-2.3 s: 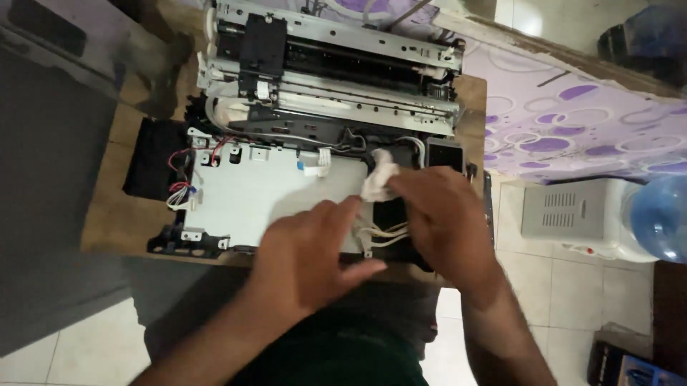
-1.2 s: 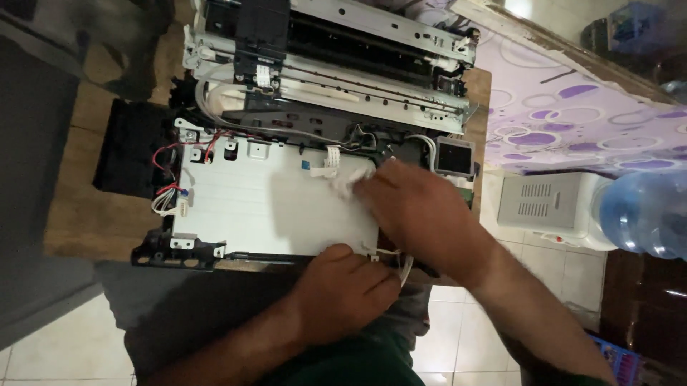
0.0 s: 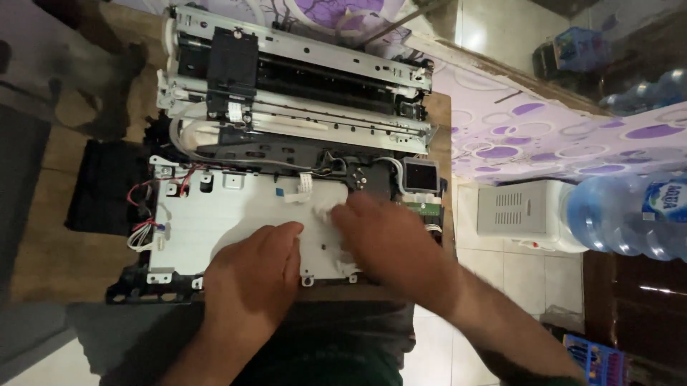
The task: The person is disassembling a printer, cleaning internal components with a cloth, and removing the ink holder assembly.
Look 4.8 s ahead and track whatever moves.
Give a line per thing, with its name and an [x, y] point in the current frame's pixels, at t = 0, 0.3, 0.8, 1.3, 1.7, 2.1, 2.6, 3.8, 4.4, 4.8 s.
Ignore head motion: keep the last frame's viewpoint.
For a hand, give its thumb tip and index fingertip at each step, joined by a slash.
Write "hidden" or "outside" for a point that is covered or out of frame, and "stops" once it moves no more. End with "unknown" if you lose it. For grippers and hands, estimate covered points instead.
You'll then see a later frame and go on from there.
crumpled white cloth: [335, 231] [320, 240] [291, 196] [188, 215] [162, 210] [168, 252] [507, 181] [311, 231] stops
black and red screwdriver: hidden hidden hidden hidden hidden hidden hidden hidden [477, 201] [532, 256]
left hand: [291, 244]/[294, 237] [288, 247]/[285, 255] [304, 271]/[300, 271] [253, 334]/[270, 318] [260, 326]/[272, 314] [248, 335]/[266, 311] [238, 324]/[247, 307] [261, 298]/[269, 279] [66, 298]/[68, 289] [16, 293]/[35, 295]
right hand: [351, 242]/[342, 230] [348, 255]/[333, 249] [312, 245]/[313, 229] [228, 227]/[209, 220] [191, 227]/[169, 217] [231, 263]/[191, 246] [518, 195]/[516, 170] [440, 210]/[445, 195] [489, 205]/[470, 184] [582, 217]/[582, 212]

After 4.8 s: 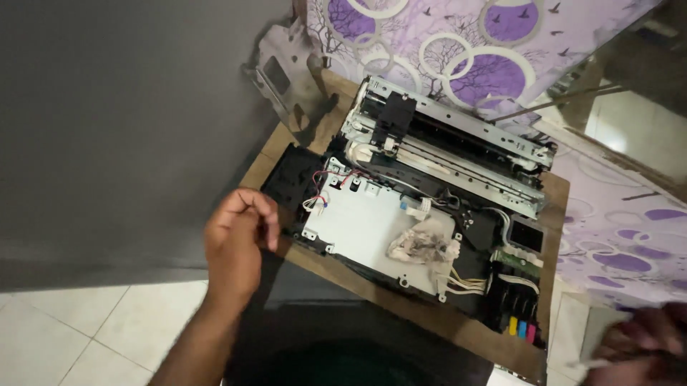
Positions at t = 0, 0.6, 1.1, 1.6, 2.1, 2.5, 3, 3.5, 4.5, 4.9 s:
black and red screwdriver: [649, 348] [571, 291] [420, 184] [376, 175] [355, 188] [323, 185] [315, 178] stops
left hand: [255, 210]/[265, 213] [277, 220]/[276, 215] [315, 235]/[313, 203] [316, 240]/[311, 206] [318, 244]/[316, 215] [303, 242]/[309, 230] [298, 240]/[304, 233] [306, 237]/[310, 216] [304, 231]/[314, 221] [305, 231]/[315, 221]
right hand: outside [578, 311]/[587, 258] [376, 202]/[417, 152] [342, 197]/[366, 143] [316, 213]/[335, 160] [286, 219]/[292, 158] [278, 212]/[286, 156] [281, 210]/[288, 153] [285, 205]/[292, 151] [284, 211]/[289, 157]

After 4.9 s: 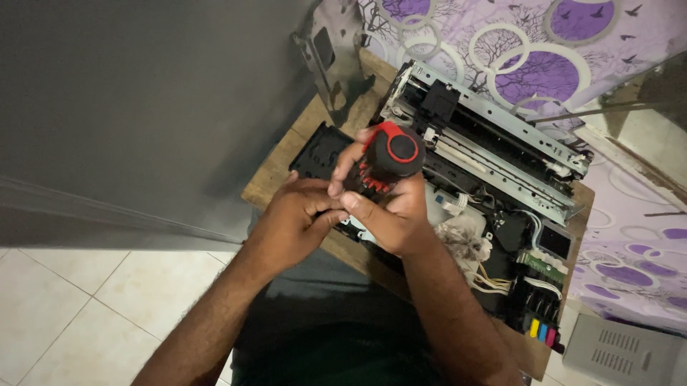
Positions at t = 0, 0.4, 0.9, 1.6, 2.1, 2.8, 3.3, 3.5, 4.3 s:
black and red screwdriver: [382, 163] [382, 175] [377, 192] [375, 194] [366, 202] [376, 186] [361, 207] [349, 213] [364, 187]
left hand: [346, 215]/[357, 207] [346, 216]/[350, 208] [347, 219]/[351, 222] [352, 218]/[343, 230] [356, 221]/[341, 226] [361, 226]/[333, 222] [342, 223]/[339, 223] [343, 211]/[322, 228] [352, 218]/[328, 228]
right hand: [345, 194]/[357, 139] [339, 206]/[353, 147] [343, 220]/[358, 165] [337, 224]/[349, 147] [344, 221]/[332, 153] [339, 218]/[357, 173] [320, 249]/[321, 173] [382, 228]/[308, 190] [316, 230]/[379, 181]

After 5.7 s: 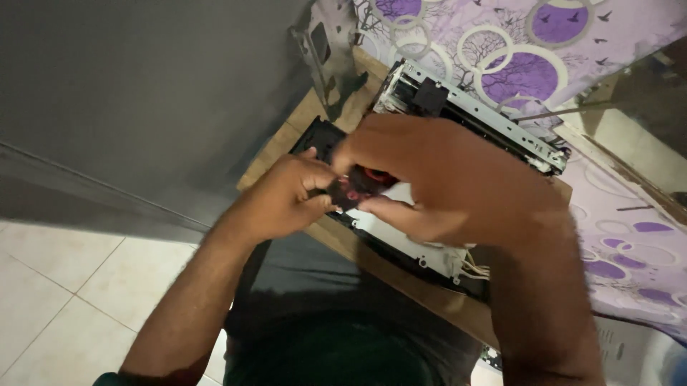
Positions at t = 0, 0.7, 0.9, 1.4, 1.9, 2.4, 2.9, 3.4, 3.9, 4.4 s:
black and red screwdriver: [357, 184] [344, 190] [369, 172] [420, 80] [414, 80] [407, 87] [412, 73] stops
left hand: [329, 197]/[316, 209] [335, 196]/[328, 212] [342, 194]/[337, 207] [398, 133]/[365, 141] [392, 135]/[358, 138] [389, 132]/[355, 139] [387, 132]/[390, 136] [396, 137]/[361, 130] [392, 134]/[391, 124] [393, 133]/[349, 121]
right hand: [366, 205]/[345, 182] [354, 204]/[349, 194] [367, 191]/[363, 170] [408, 104]/[409, 65] [401, 101]/[403, 64] [396, 103]/[373, 77] [393, 104]/[406, 71] [387, 75]/[424, 44] [382, 87]/[446, 74] [383, 82]/[450, 71]

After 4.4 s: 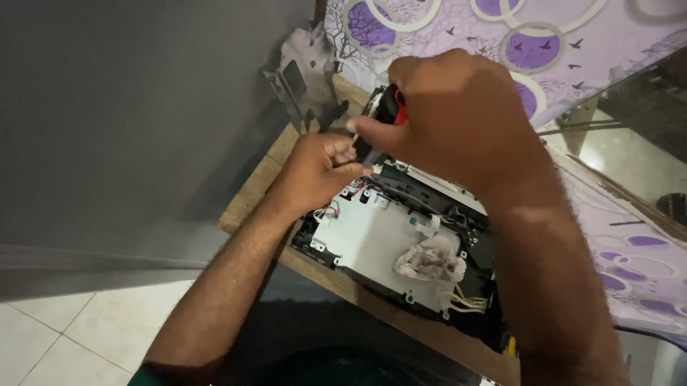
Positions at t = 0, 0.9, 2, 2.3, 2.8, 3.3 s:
black and red screwdriver: [382, 116] [380, 122] [382, 127] [373, 138] [378, 117] [382, 127]
left hand: [373, 170]/[325, 162] [369, 170]/[347, 174] [365, 165]/[350, 178] [358, 164]/[371, 168] [367, 169]/[329, 176] [372, 167]/[330, 174]
right hand: [356, 125]/[422, 113] [356, 141]/[383, 131] [366, 157]/[379, 133] [391, 163]/[362, 134] [353, 133]/[411, 120] [366, 147]/[384, 125]

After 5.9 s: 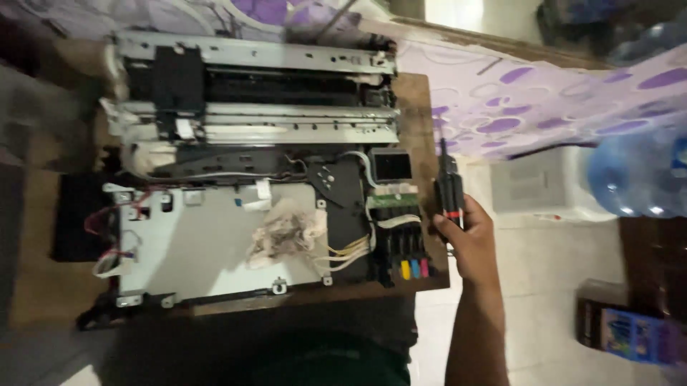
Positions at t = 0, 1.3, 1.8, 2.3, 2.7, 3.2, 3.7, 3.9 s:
black and red screwdriver: [450, 195] [444, 186] [429, 192] [423, 194] [431, 191] [328, 267] [225, 281] [224, 287]
left hand: [217, 382]/[216, 371] outside [164, 332]/[169, 300] unknown
right hand: [437, 216]/[442, 204] [431, 209]/[447, 191] [425, 211]/[438, 185] [417, 207]/[434, 178] [427, 208]/[437, 181] [342, 297]/[340, 240] [230, 309]/[233, 267] [262, 345]/[271, 291]

